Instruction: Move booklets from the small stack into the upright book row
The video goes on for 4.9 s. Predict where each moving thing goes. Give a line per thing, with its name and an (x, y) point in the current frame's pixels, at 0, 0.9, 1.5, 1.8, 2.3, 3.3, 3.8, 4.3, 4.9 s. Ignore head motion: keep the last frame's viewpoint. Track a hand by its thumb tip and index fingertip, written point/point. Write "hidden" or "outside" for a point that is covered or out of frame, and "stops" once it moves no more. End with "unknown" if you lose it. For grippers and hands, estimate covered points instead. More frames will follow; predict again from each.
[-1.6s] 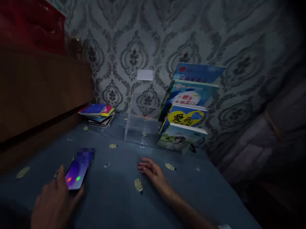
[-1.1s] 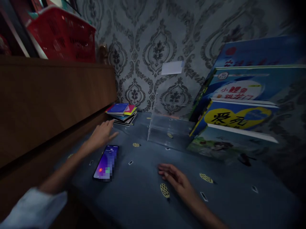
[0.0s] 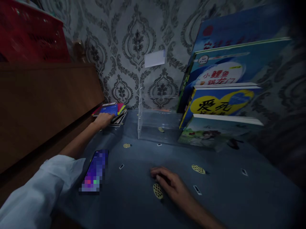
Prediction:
thin blue booklet: (109, 110) (160, 186) (163, 200) (163, 200) (163, 200) (163, 200) (163, 200) (163, 200) (166, 223)
left hand: (112, 118)/(113, 118) outside/(174, 227) (163, 180)/(155, 159) (157, 184)/(149, 163) outside/(156, 207) (161, 193)/(161, 177) (162, 177)/(163, 164) (147, 210)/(152, 191) outside
right hand: (155, 174)/(150, 176) (158, 180)/(148, 174) (166, 171)/(158, 159) (169, 176)/(163, 162) (172, 185)/(165, 170) outside outside (177, 226)/(163, 201) outside

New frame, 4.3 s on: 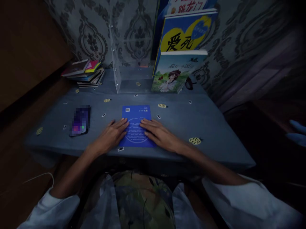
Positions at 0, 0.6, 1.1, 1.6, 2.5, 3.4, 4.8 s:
thin blue booklet: (137, 127) (138, 135) (158, 135) (142, 110) (146, 125) (145, 124) (143, 128)
left hand: (126, 131)/(130, 123) (126, 157)/(133, 144) (125, 151)/(139, 139) (115, 126)/(124, 125) (131, 114)/(131, 107) (150, 113)/(152, 108) (138, 114)/(134, 114)
right hand: (144, 133)/(137, 125) (149, 159)/(141, 143) (162, 136)/(155, 129) (155, 113)/(161, 116) (139, 109)/(133, 105) (143, 144)/(141, 144) (169, 136)/(164, 130)

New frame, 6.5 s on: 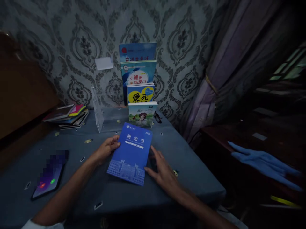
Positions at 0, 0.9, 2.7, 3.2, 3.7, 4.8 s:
thin blue booklet: (131, 153) (141, 111) (143, 114) stops
dark illustrated paperback with brown back: (59, 114) (59, 114) (61, 110) (62, 110) (63, 110) (110, 163)
left hand: (126, 146)/(125, 142) (129, 112)/(131, 111) (68, 116)/(67, 114) (68, 115)/(68, 115) (68, 117)/(70, 114) (99, 152)/(101, 144)

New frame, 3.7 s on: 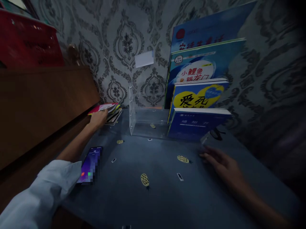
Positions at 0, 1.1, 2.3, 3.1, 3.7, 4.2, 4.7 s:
dark illustrated paperback with brown back: (102, 109) (140, 177) (139, 176) (137, 182) (153, 186) (193, 138) (199, 117)
left hand: (105, 116)/(107, 113) (128, 158)/(131, 149) (138, 198)/(135, 172) (129, 149)/(127, 144) (139, 156)/(141, 155) (186, 117)/(185, 115) (191, 98)/(188, 100)
right hand: (203, 153)/(204, 147) (131, 164)/(127, 153) (145, 198)/(147, 170) (153, 217)/(152, 178) (168, 204)/(165, 170) (213, 151)/(204, 136) (222, 131)/(213, 119)

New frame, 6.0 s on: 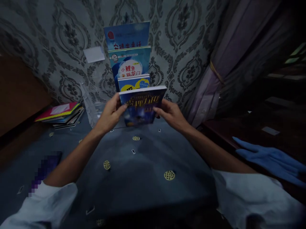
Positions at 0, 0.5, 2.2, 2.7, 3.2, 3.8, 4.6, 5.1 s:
pink booklet: (58, 110) (58, 110) (56, 110) (59, 110) (61, 111) (81, 142) (95, 142) (91, 137)
left hand: (131, 105)/(131, 98) (127, 96)/(127, 90) (70, 113)/(69, 112) (74, 113)/(73, 110) (66, 116)/(70, 115) (69, 167)/(85, 153) (67, 143)/(78, 139) (75, 143)/(84, 137)

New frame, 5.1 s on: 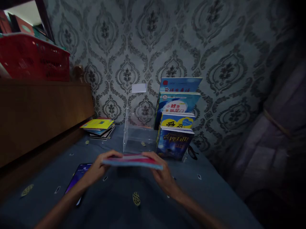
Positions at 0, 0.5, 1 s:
pink booklet: (132, 161) (136, 193) (135, 192)
left hand: (117, 162)/(122, 158) (120, 201)/(134, 188) (119, 205)/(130, 188)
right hand: (146, 163)/(140, 157) (114, 183)/(108, 173) (137, 184)/(135, 168)

